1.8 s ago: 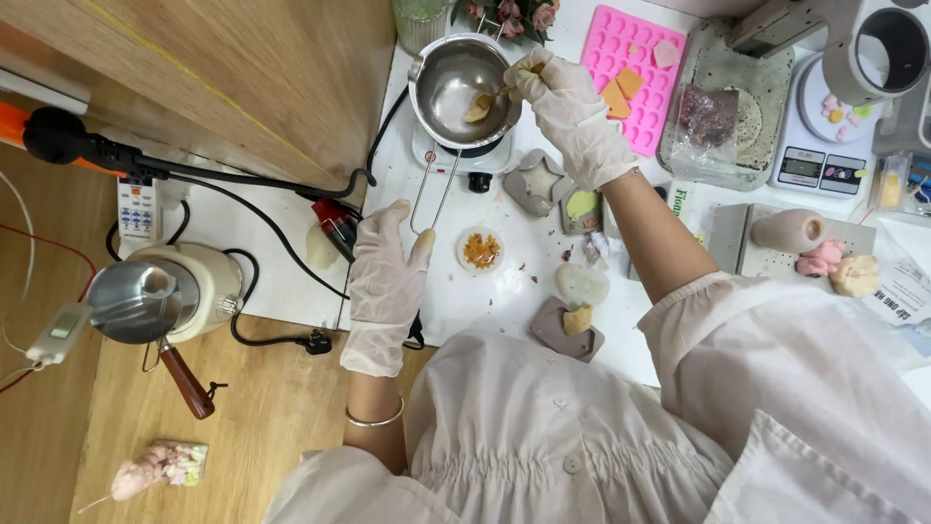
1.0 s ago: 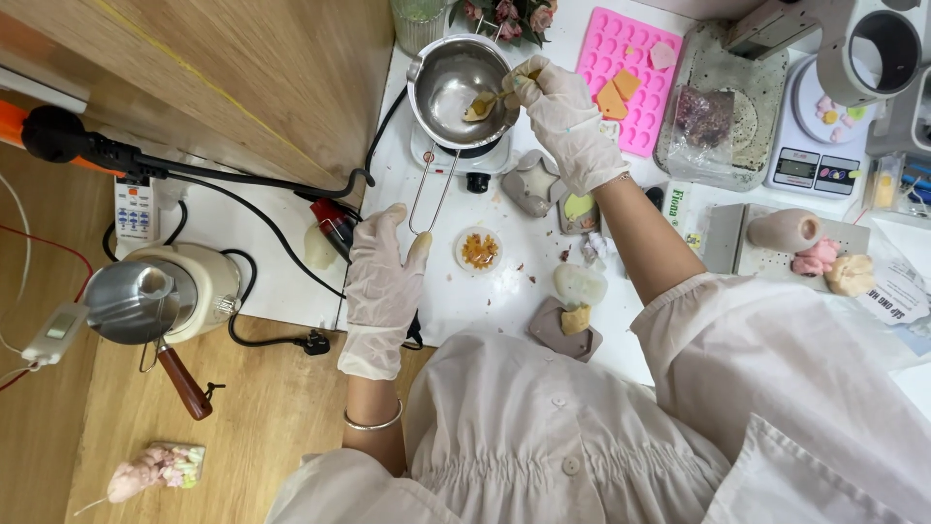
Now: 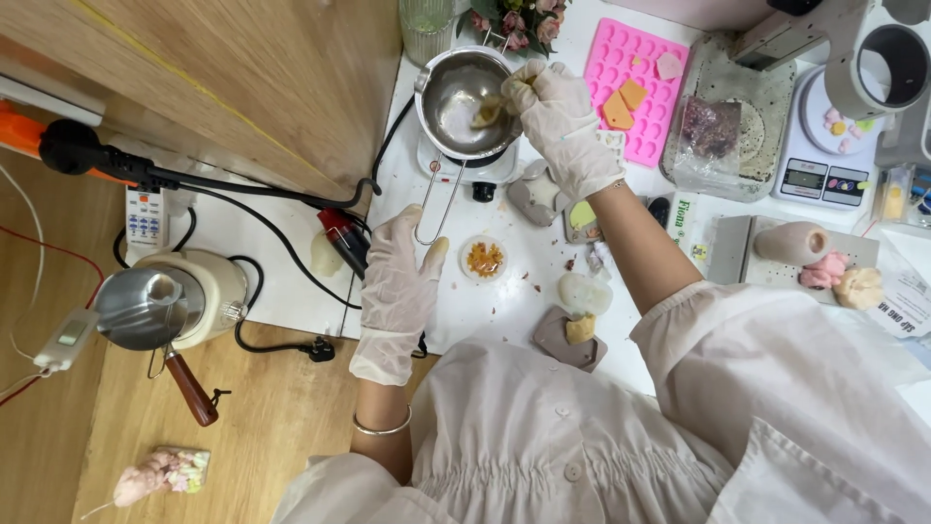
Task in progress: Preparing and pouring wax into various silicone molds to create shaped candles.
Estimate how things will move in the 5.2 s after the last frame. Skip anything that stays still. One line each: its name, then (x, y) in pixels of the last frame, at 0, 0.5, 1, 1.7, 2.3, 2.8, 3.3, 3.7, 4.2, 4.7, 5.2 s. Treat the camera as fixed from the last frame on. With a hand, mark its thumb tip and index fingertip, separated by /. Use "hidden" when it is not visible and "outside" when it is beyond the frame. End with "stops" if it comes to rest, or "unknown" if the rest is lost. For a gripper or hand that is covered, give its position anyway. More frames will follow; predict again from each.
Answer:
small gold spoon: (505, 100) (521, 83) (514, 109) (502, 103) (522, 84) (519, 95) stops
pale yellow wax chunk: (484, 115) (475, 123) (455, 127) (447, 119) (467, 112) (471, 123) (469, 122) (478, 121) (472, 123) (475, 121) (483, 117)
left hand: (444, 245)/(415, 208) (439, 244)/(409, 208) (435, 245)/(407, 212) (432, 245)/(406, 215) stops
right hand: (517, 82)/(509, 92) (536, 77)/(525, 77) (534, 86)/(525, 94) (534, 86)/(518, 92) (541, 74)/(526, 73) (543, 82)/(530, 85) (538, 88)/(524, 92) (543, 83)/(529, 88) (536, 89)/(522, 92) (539, 85)/(526, 88) (543, 84)/(528, 86)

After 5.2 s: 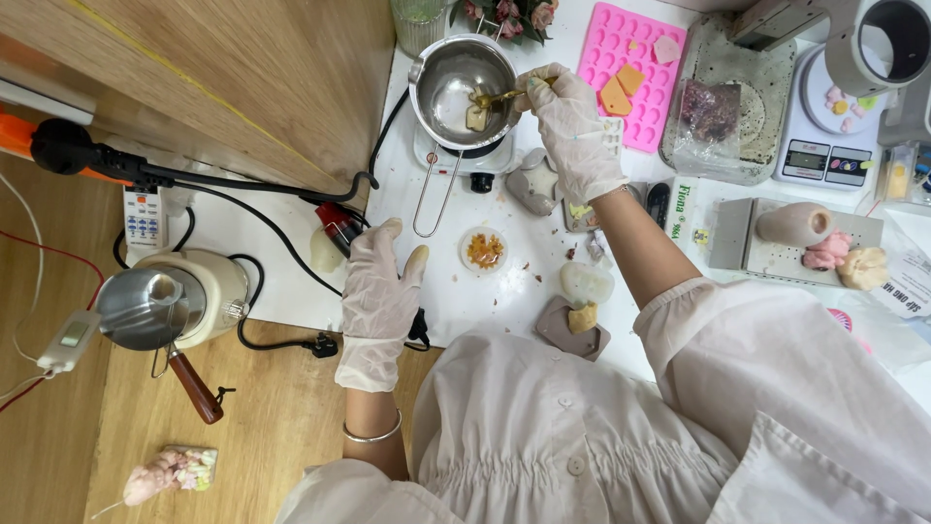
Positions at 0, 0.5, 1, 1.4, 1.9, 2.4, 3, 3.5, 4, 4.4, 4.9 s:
small gold spoon: (512, 95) (510, 91) (508, 89) (507, 105) (479, 103) (496, 84) (509, 105) (506, 90) (491, 111) (488, 104) (530, 99)
pale yellow wax chunk: (476, 116) (470, 116) (476, 111) (475, 128) (454, 123) (475, 100) (466, 100) (464, 91) (456, 103) (455, 105) (478, 88)
left hand: (423, 253)/(397, 225) (422, 254)/(396, 226) (424, 256)/(398, 228) (424, 259)/(398, 228) (425, 260)/(398, 231) (431, 260)/(404, 229) (435, 256)/(404, 222) (431, 258)/(402, 224) (432, 259)/(403, 226) (441, 246)/(400, 205) (463, 176)/(471, 196)
right hand: (534, 81)/(520, 84) (528, 80)/(514, 80) (526, 79)/(512, 80) (524, 90)/(514, 96) (494, 95)/(486, 96) (501, 80)/(498, 83) (517, 96)/(507, 101) (527, 87)/(512, 89) (507, 98)/(498, 99) (499, 98)/(493, 95) (548, 92)/(539, 88)

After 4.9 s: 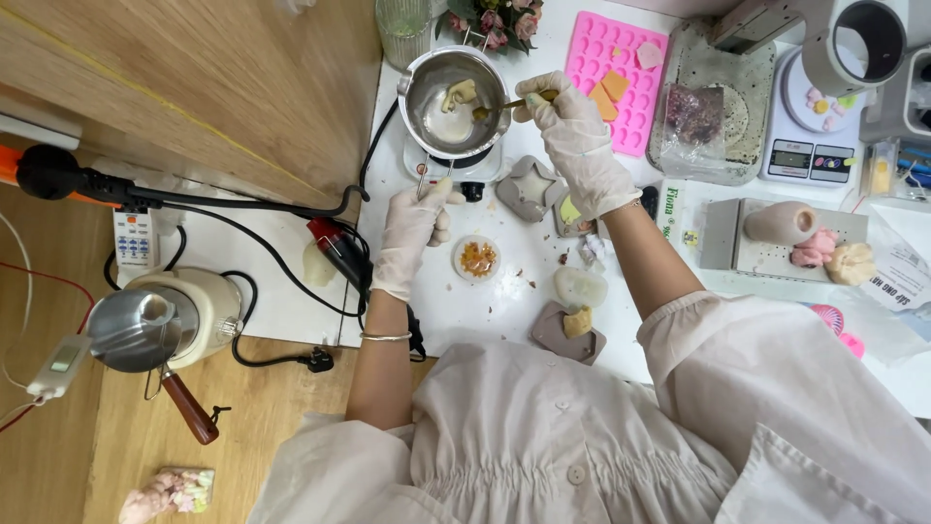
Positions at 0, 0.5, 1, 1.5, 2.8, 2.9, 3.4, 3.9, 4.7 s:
steel melting pot with wire handle: (455, 102) (469, 106) (467, 108) (448, 116) (450, 123) (450, 123) (449, 120) (451, 121) (457, 120)
small gold spoon: (512, 105) (518, 106) (507, 140) (524, 216) (541, 116) (520, 96) (500, 121) (490, 127) (490, 131)
pale yellow wax chunk: (460, 95) (461, 92) (454, 90) (449, 99) (447, 100) (448, 99) (454, 110) (455, 126) (448, 146)
right hand: (529, 97)/(521, 93) (553, 97)/(535, 100) (552, 122)/(532, 129) (571, 196)/(555, 205) (596, 116)/(573, 114) (560, 98)/(541, 92) (526, 117)/(515, 115) (510, 126)/(498, 120) (517, 130)/(507, 129)

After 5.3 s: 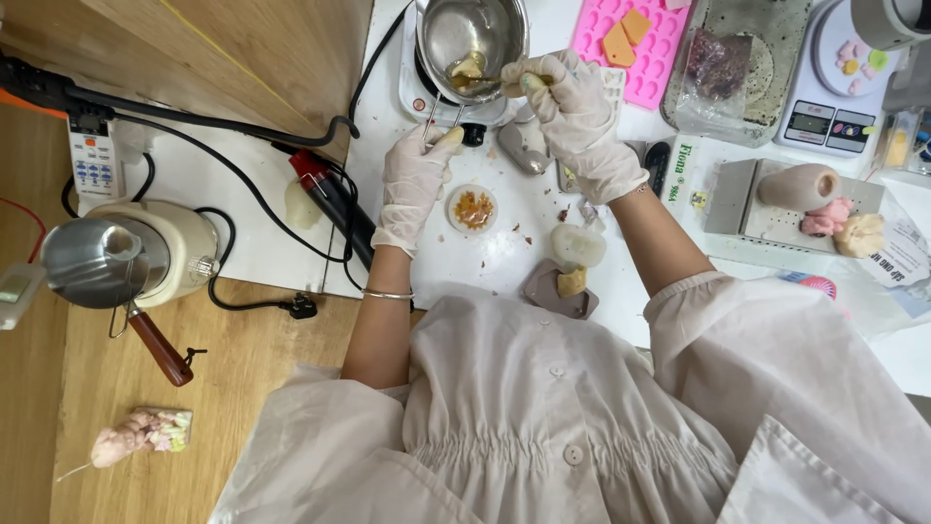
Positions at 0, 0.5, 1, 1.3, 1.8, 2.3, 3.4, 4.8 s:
steel melting pot with wire handle: (471, 45) (469, 37) (465, 26) (463, 28) (465, 31) (473, 36) (464, 47) (480, 40)
small gold spoon: (499, 80) (498, 75) (489, 59) (484, 68) (507, 56) (527, 62) (536, 165) (511, 74)
pale yellow wax chunk: (467, 68) (460, 65) (455, 50) (458, 62) (473, 40) (479, 41) (465, 62) (473, 58)
right hand: (524, 82)/(515, 77) (526, 79)/(514, 76) (507, 76)/(497, 61) (501, 86)/(483, 67) (523, 71)/(515, 57) (560, 61)/(542, 56) (586, 151)/(565, 159) (556, 70)/(537, 69)

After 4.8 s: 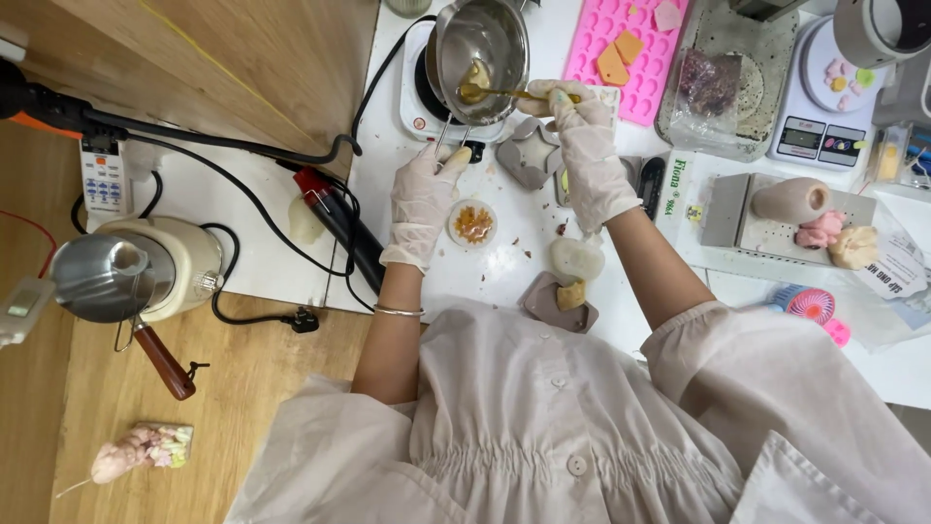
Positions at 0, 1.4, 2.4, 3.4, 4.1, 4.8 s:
steel melting pot with wire handle: (482, 61) (464, 71) (464, 70) (483, 65) (481, 64) (463, 62)
small gold spoon: (512, 93) (521, 207) (515, 220) (529, 85) (522, 108) (516, 218)
right hand: (555, 89)/(537, 89) (564, 193)/(545, 199) (552, 208)/(535, 213) (570, 81)/(553, 83) (581, 96)/(557, 101) (551, 204)/(533, 212)

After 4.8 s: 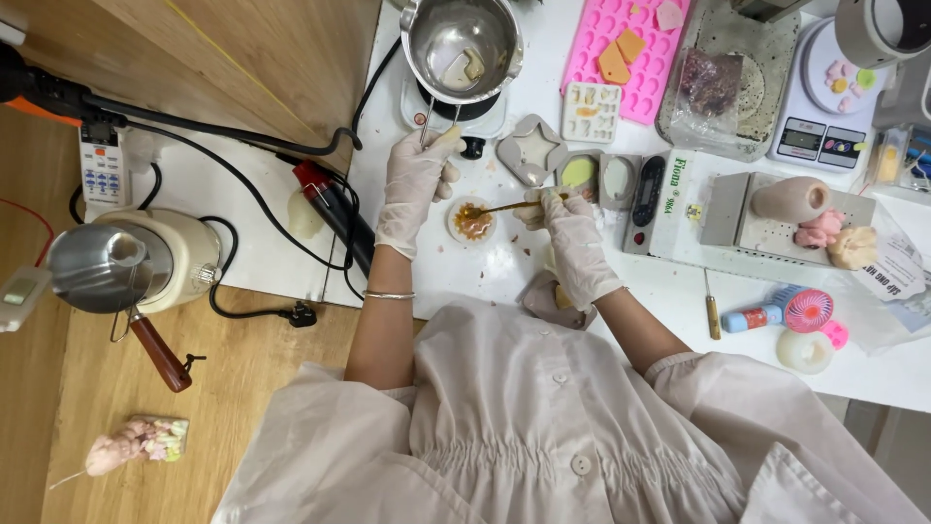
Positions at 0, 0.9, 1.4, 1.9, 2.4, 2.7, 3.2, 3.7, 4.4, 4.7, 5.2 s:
steel melting pot with wire handle: (463, 44) (463, 51) (465, 39) (472, 36) (477, 41) (477, 38) (480, 42) (484, 44) (484, 49) stops
small gold spoon: (514, 205) (507, 205) (548, 50) (521, 37) (520, 51) (514, 84) (527, 49) (533, 50) (526, 78) (509, 106) (487, 117)
left hand: (457, 130)/(454, 150) (453, 139)/(445, 133) (468, 137)/(462, 144) (478, 139)/(469, 152) (478, 142)/(468, 153) (479, 142)/(466, 152) (478, 144)/(467, 153) (479, 145)/(467, 153) (474, 155)/(463, 159) stops
right hand: (549, 190)/(530, 199) (545, 191)/(532, 196) (588, 44)/(571, 48) (533, 52)/(540, 54) (553, 83)/(535, 68) (547, 81)/(537, 85) (560, 59)/(554, 58) (564, 58)/(558, 60) (548, 97)/(538, 88) (522, 125)/(522, 116) (502, 152)/(494, 139)

